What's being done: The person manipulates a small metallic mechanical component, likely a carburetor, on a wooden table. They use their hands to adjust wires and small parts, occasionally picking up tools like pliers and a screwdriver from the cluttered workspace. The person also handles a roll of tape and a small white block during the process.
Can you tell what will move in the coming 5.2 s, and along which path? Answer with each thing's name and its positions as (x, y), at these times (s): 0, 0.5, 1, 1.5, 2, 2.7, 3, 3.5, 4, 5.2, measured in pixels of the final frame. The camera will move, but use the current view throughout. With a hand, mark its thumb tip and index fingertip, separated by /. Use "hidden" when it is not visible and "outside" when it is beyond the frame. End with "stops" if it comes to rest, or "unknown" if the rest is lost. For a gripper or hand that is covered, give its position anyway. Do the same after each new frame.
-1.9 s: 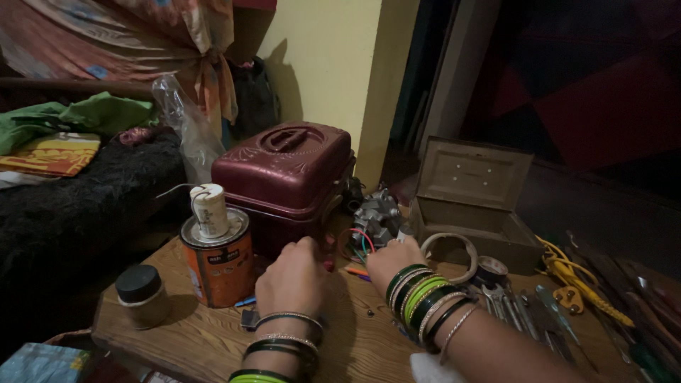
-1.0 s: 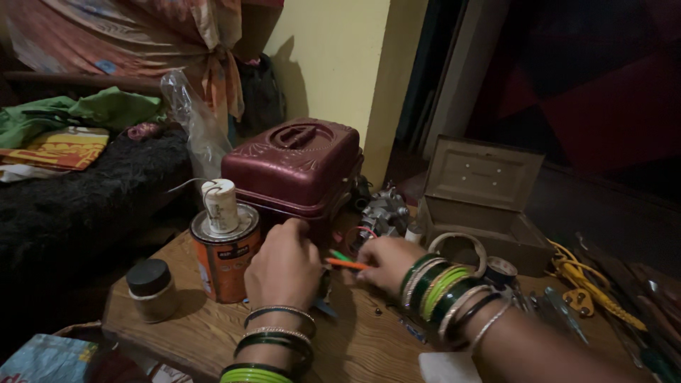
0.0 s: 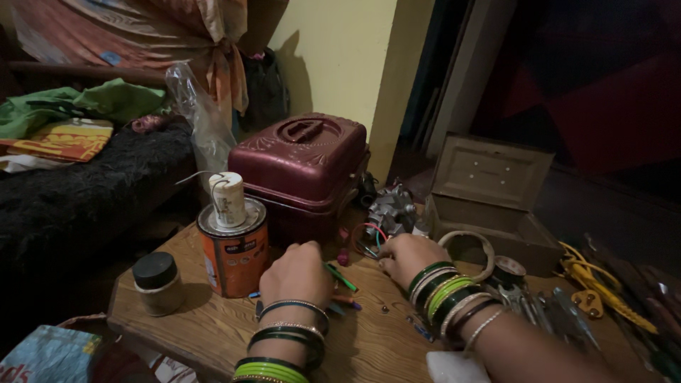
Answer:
coil of red and green wire: (369, 239) (369, 239) (364, 239) (366, 241) (357, 246) (338, 242) (325, 269) (347, 288) stops
left hand: (320, 276)/(316, 262) (306, 259)/(307, 251) (303, 261)/(308, 250) (313, 258)/(315, 250) (311, 259)/(313, 249) (293, 244)/(295, 229) (291, 238)/(291, 220) (311, 240)/(311, 225) (325, 242)/(327, 232) (317, 266)/(316, 255)
right hand: (384, 264)/(381, 258) (374, 258)/(376, 256) (375, 241)/(374, 235) (382, 251)/(393, 250) (377, 259)/(386, 253) (363, 258)/(370, 258) (338, 284)/(343, 277) (404, 225)/(408, 218) (430, 224)/(427, 207) (347, 260)/(345, 251)

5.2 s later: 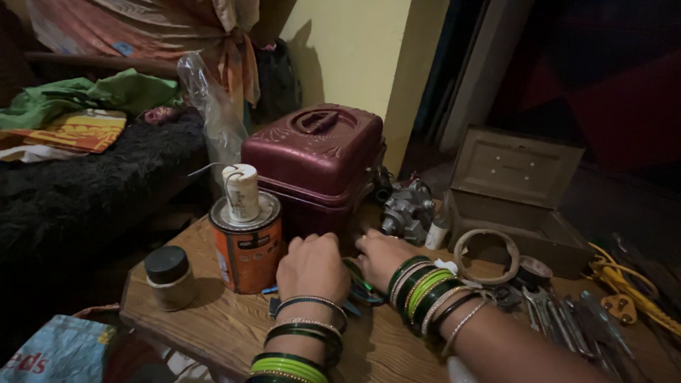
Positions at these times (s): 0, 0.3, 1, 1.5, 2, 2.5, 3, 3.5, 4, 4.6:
orange pen: (358, 295) (358, 295) (358, 295) (358, 295) (358, 295) (360, 284) (372, 293) stops
coil of red and green wire: (364, 285) (364, 285) (364, 285) (350, 279) (358, 284) (358, 287) (397, 295) stops
small red and pink tool: (374, 240) (374, 240) (374, 240) (374, 240) (374, 240) (374, 240) (374, 240) (392, 228) (409, 218) (359, 261)
left hand: (332, 263)/(332, 252) (338, 264)/(333, 253) (323, 269)/(329, 248) (325, 268)/(321, 258) (309, 272)/(309, 246) (311, 255)/(313, 235) (335, 263)/(336, 249) (387, 256)/(379, 249) (382, 244)/(370, 247) (334, 269)/(322, 271)
right hand: (363, 258)/(360, 248) (362, 257)/(368, 227) (360, 255)/(373, 249) (355, 250)/(370, 243) (391, 234)/(389, 243) (372, 243)/(358, 246) (412, 232)/(395, 225) (417, 236)/(397, 230) (412, 235)/(395, 230) (396, 232)/(385, 235)

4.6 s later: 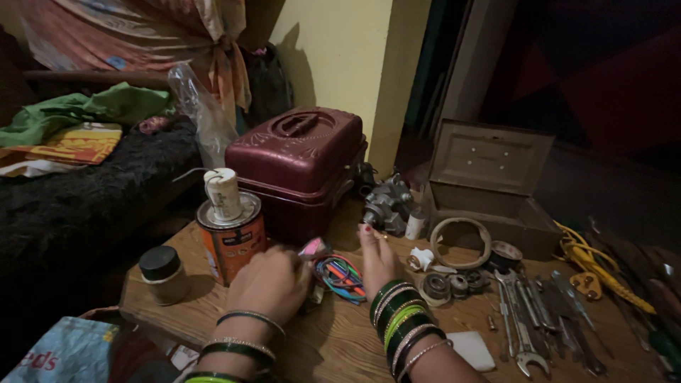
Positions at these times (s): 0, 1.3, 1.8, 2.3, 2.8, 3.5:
coil of red and green wire: (340, 278) (352, 267) (363, 263) hidden hidden hidden
small white plastic fitting: (421, 259) (421, 259) (421, 259) (421, 259) (390, 252) (391, 253)
left hand: (308, 261)/(298, 264) (337, 254)/(342, 246) (345, 251)/(351, 234) (361, 248)/(367, 227) (370, 247)/(374, 231) (370, 248)/(380, 227)
right hand: (368, 224)/(363, 227) (365, 230)/(349, 229) (375, 229)/(356, 228) (419, 230)/(421, 216) (401, 258)/(399, 245) (468, 220)/(473, 218)

